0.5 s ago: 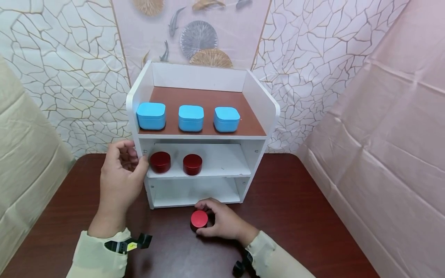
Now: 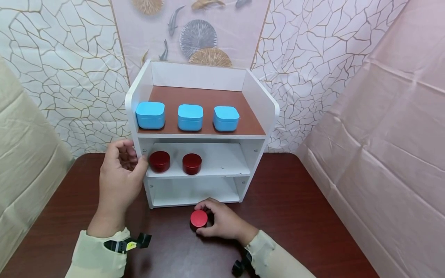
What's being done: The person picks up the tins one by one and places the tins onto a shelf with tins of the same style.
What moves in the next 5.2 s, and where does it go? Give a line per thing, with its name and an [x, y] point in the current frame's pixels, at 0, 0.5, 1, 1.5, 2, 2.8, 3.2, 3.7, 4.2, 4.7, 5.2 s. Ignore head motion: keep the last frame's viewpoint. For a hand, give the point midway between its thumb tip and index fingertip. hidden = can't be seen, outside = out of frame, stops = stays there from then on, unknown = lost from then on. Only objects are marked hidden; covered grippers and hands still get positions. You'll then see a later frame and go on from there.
round red tin: [199, 220] [201, 218] [203, 214] [202, 212] [207, 205] [212, 194] [217, 186] [220, 174] [220, 164] stops
right hand: [201, 219] [203, 218] [204, 213] [204, 211] [208, 205] [214, 194] [219, 184] [222, 172] [222, 163] [222, 159] [221, 160]

